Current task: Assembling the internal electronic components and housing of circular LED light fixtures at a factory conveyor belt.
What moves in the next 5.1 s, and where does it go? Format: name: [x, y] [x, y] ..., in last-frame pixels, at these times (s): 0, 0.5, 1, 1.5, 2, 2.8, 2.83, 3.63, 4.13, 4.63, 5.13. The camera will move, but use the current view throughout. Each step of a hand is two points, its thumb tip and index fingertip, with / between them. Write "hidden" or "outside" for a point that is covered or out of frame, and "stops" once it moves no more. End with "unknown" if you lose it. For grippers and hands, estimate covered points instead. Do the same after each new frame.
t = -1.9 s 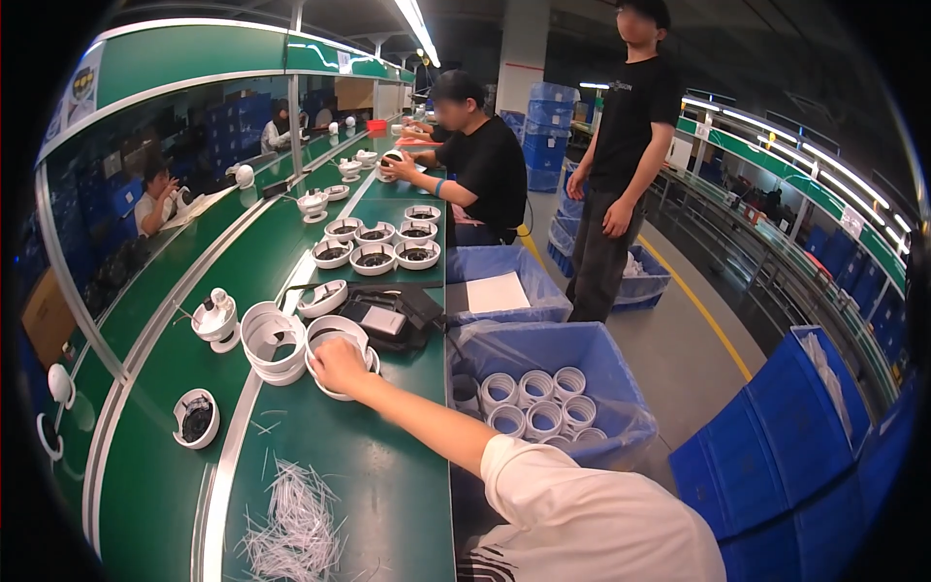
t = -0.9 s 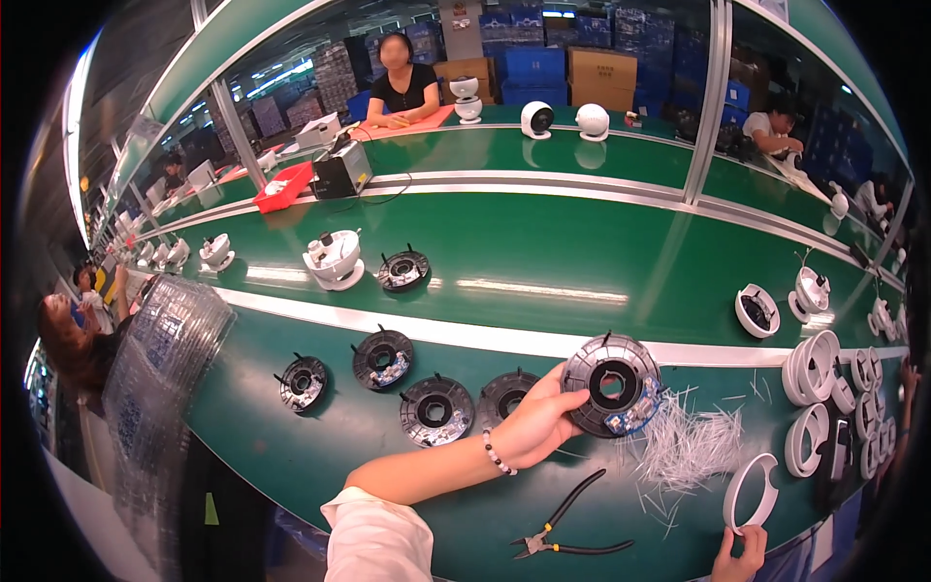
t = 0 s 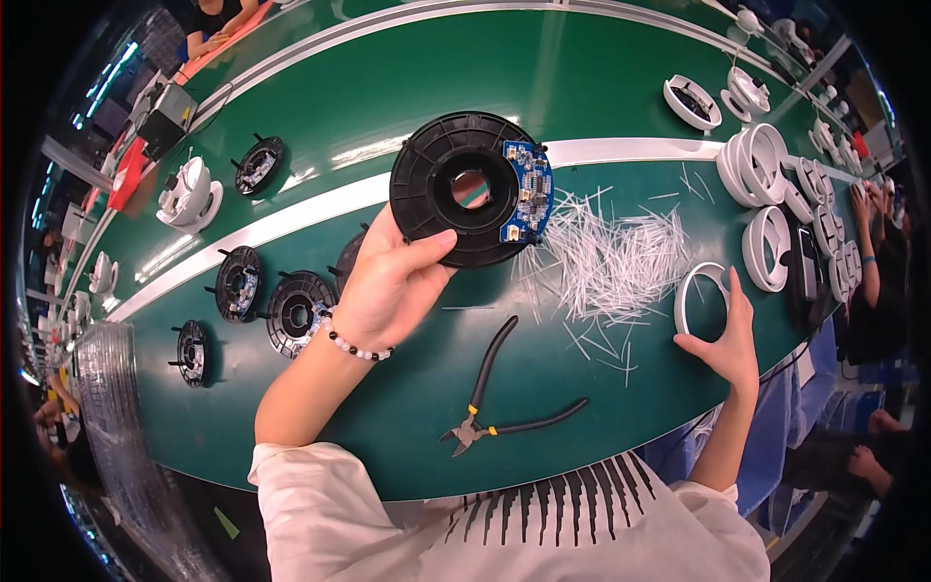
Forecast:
black disc with blue circuit board: [470, 189] [612, 232] [755, 306] [726, 235] [660, 245] [617, 259] [615, 261] [644, 258] [639, 238] [591, 51] [626, 75]
white plastic housing ring: [704, 306] [619, 250] [746, 304] [666, 253] [671, 253] [620, 265] [618, 266] [642, 261] [640, 246] [590, 52] [626, 77]
black disc with blue circuit board: [259, 164] [259, 164] [259, 164] [259, 164] [259, 164] [259, 164] [259, 164] [259, 164] [259, 164] [259, 164] [491, 114]
left hand: [449, 234]/[454, 175] [561, 284]/[551, 208] [516, 232]/[559, 214] [532, 161]/[617, 202] [548, 202]/[579, 175] [528, 201]/[574, 196] [525, 203]/[574, 200] [542, 225]/[588, 215] [570, 185]/[599, 209] [528, 63]/[513, 69] [482, 86]/[468, 79]
right hand: [680, 343]/[737, 268] [581, 357]/[694, 177] [560, 372]/[655, 212] [596, 339]/[705, 184] [583, 343]/[699, 196] [570, 344]/[646, 199] [568, 346]/[641, 201] [553, 329]/[647, 209] [645, 298]/[667, 257] [754, 269]/[759, 261] [763, 305]/[765, 301]

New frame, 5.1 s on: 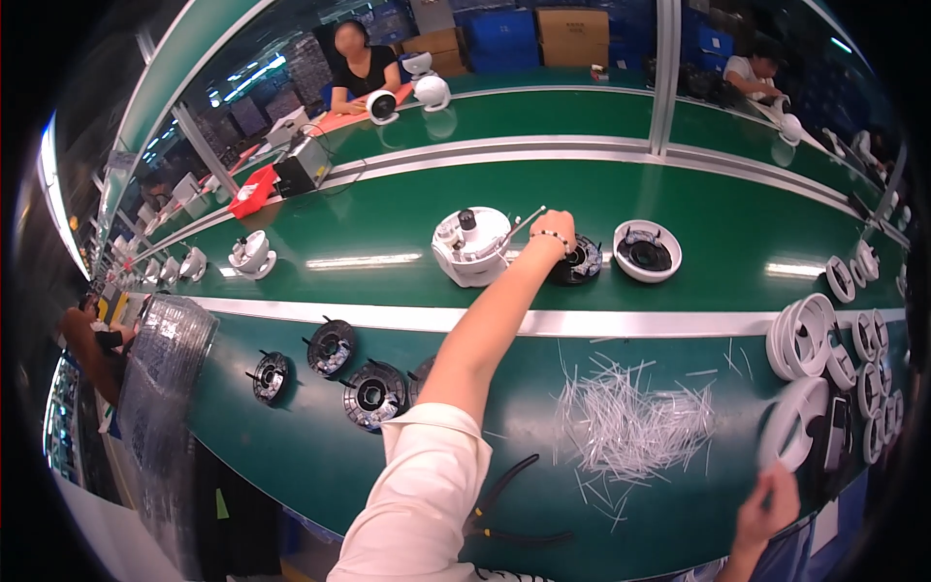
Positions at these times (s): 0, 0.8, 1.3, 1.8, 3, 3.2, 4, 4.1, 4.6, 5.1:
black disc with blue circuit board: [577, 259] [569, 362] [544, 392] [563, 403] [576, 423] [574, 415] [578, 412] [576, 410] [573, 391] [530, 267]
white plastic housing ring: [793, 425] [671, 493] [678, 494] [688, 486] [581, 424] [579, 416] [575, 415] [575, 412] [572, 390] [529, 266]
left hand: [568, 237]/[558, 228] [549, 320]/[559, 282] [544, 329]/[566, 299] [554, 365]/[580, 324] [552, 342]/[612, 374] [558, 349]/[607, 371] [550, 398]/[608, 371] [554, 386]/[602, 371] [548, 328]/[583, 342] [503, 229]/[509, 239]
right hand: [764, 474]/[768, 470] [640, 538]/[647, 533] [640, 537]/[705, 486] [652, 514]/[741, 466] [553, 480]/[668, 384] [548, 472]/[642, 379] [531, 462]/[643, 382] [533, 460]/[640, 375] [538, 470]/[635, 387] [546, 538]/[508, 469]

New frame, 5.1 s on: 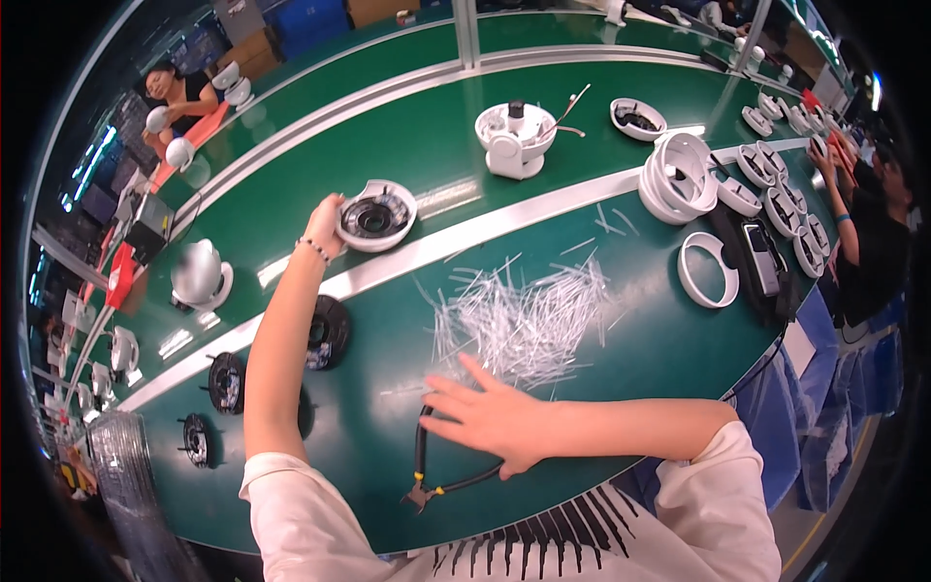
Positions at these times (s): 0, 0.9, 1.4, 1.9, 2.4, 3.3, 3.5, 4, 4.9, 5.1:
black disc with blue circuit board: [375, 217] [466, 158] stops
white plastic housing ring: [375, 217] [464, 157] stops
black and yellow cutting pliers: [433, 479] [632, 144] [626, 121] [693, 104] [586, 185] [346, 184] [366, 165] [541, 347] [419, 460] [416, 461]
black disc with blue circuit board: hidden hidden hidden hidden [226, 245] [226, 245] [226, 245] [226, 245] [267, 231] [303, 260]
left hand: [341, 193]/[351, 200] [579, 108]/[573, 100] [597, 108]/[582, 103] [620, 116]/[614, 116] [332, 190]/[336, 189] [305, 192]/[304, 195] [298, 163]/[301, 165] [277, 186]/[279, 170] [242, 220]/[242, 218] [266, 253]/[266, 227]
right hand: [507, 471]/[430, 419] [656, 191]/[660, 150] [653, 150]/[662, 125] [710, 145]/[721, 121] [617, 225]/[610, 168] [380, 189]/[372, 160] [403, 172]/[400, 141] [572, 373]/[560, 313] [452, 491]/[436, 428] [499, 418]/[503, 364]

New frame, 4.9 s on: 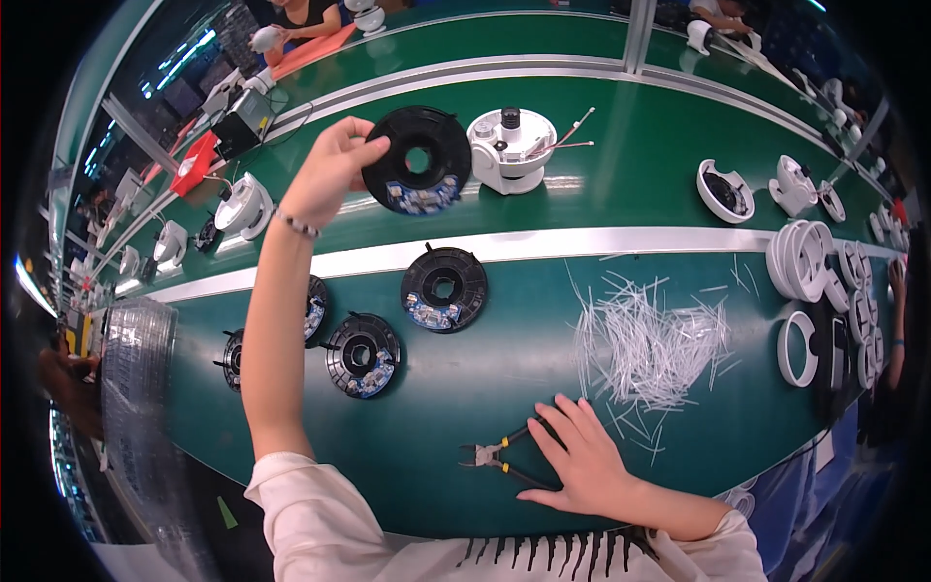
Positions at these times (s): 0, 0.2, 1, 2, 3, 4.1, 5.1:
black disc with blue circuit board: [417, 160] [491, 209] [569, 274] [582, 271] [588, 270] [551, 299] [565, 294]
white plastic housing ring: [797, 349] [797, 349] [798, 342] [745, 406] hidden [562, 290] [562, 286]
left hand: [389, 137]/[385, 136] [442, 184]/[441, 154] [518, 279]/[531, 209] [534, 287]/[548, 228] [580, 294]/[566, 229] [491, 244]/[556, 237] [495, 263]/[558, 230]
right hand: [529, 491]/[538, 426] [615, 432]/[645, 381] [789, 354]/[792, 353] [746, 429]/[765, 433] unknown

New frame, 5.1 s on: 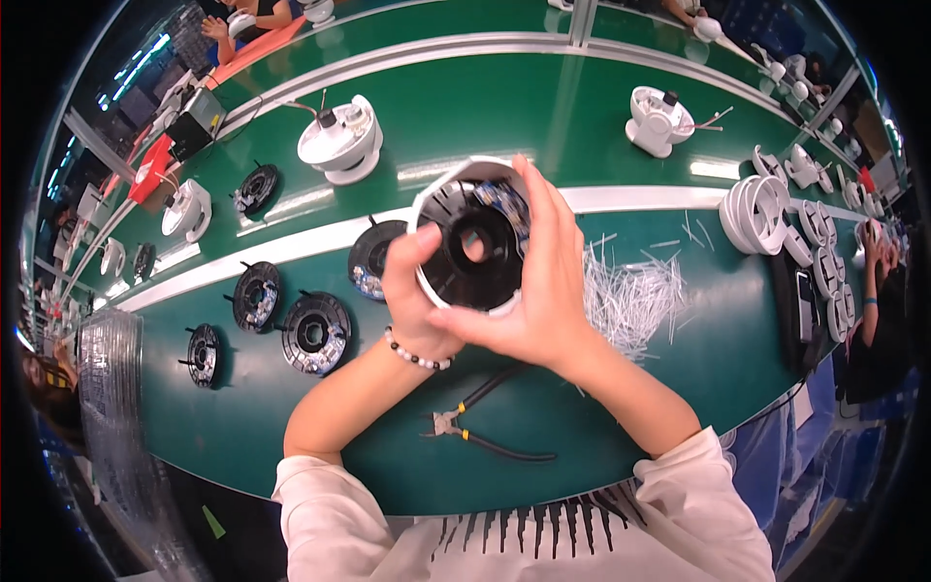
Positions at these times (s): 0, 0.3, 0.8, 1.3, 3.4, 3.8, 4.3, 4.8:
black and yellow cutting pliers: [470, 420] [470, 420] [470, 420] [463, 420] [575, 30] [575, 349] [490, 450] [503, 445]
black disc with blue circuit board: [474, 244] [460, 213] [474, 218] [521, 165] [620, 147] stops
white plastic housing ring: [474, 239] [469, 212] [483, 221] [522, 166] [620, 147] stops
black disc with blue circuit board: [256, 189] [256, 189] [256, 189] [256, 189] [256, 189] [342, 165] [390, 193] [508, 247]
left hand: [414, 225]/[481, 191] [403, 174]/[477, 179] [425, 182]/[495, 206] [483, 136]/[497, 150] [462, 120]/[472, 125] [390, 142]/[371, 130] [435, 171]/[434, 153] [449, 228]/[471, 217]
right hand: [443, 314]/[535, 168] [478, 292]/[488, 208] [524, 268]/[521, 226] [524, 473]/[480, 395] [594, 49]/[583, 22] [627, 365]/[609, 309] [516, 473]/[506, 421] [758, 243]/[771, 233]

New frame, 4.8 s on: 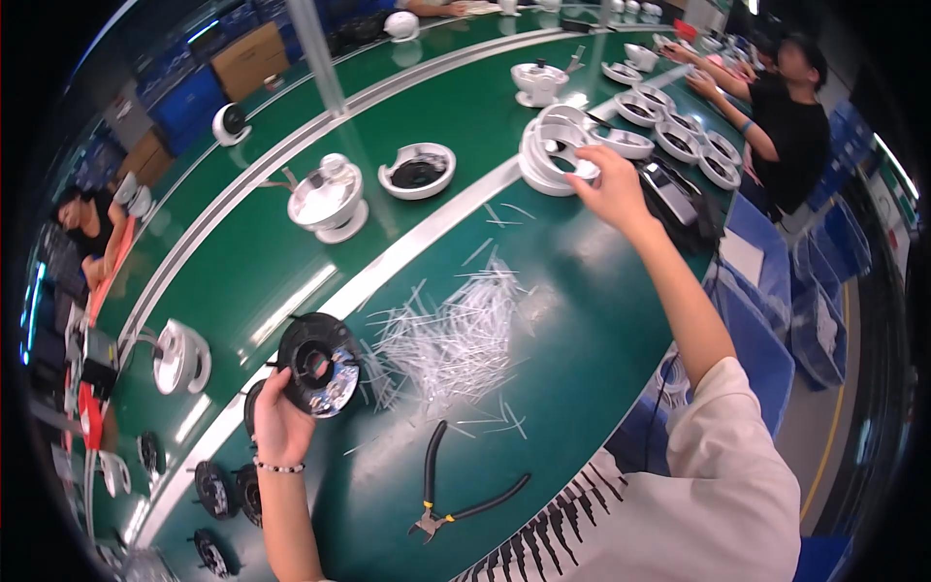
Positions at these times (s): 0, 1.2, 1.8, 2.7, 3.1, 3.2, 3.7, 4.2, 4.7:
black disc with blue circuit board: [319, 364] [309, 370] [294, 376] [316, 425] [303, 424] [296, 421] [257, 420] [281, 389] [242, 310]
white plastic housing ring: [567, 147] [571, 316] [491, 320] [341, 412] [325, 402] [317, 401] [279, 390] [305, 375] [253, 307]
left hand: [284, 369]/[297, 347] [296, 375]/[300, 344] [309, 395]/[290, 350] [267, 394]/[314, 365] [230, 420]/[305, 355] [237, 441]/[294, 352] [216, 392]/[259, 352] [230, 379]/[279, 365] [220, 313]/[233, 316]
right hand: [567, 176]/[576, 156] [586, 355]/[601, 288] [478, 379]/[491, 254] [350, 478]/[318, 347] [331, 475]/[318, 340] [323, 473]/[318, 338] [290, 471]/[274, 343] [386, 441]/[325, 393] [493, 467]/[432, 462]

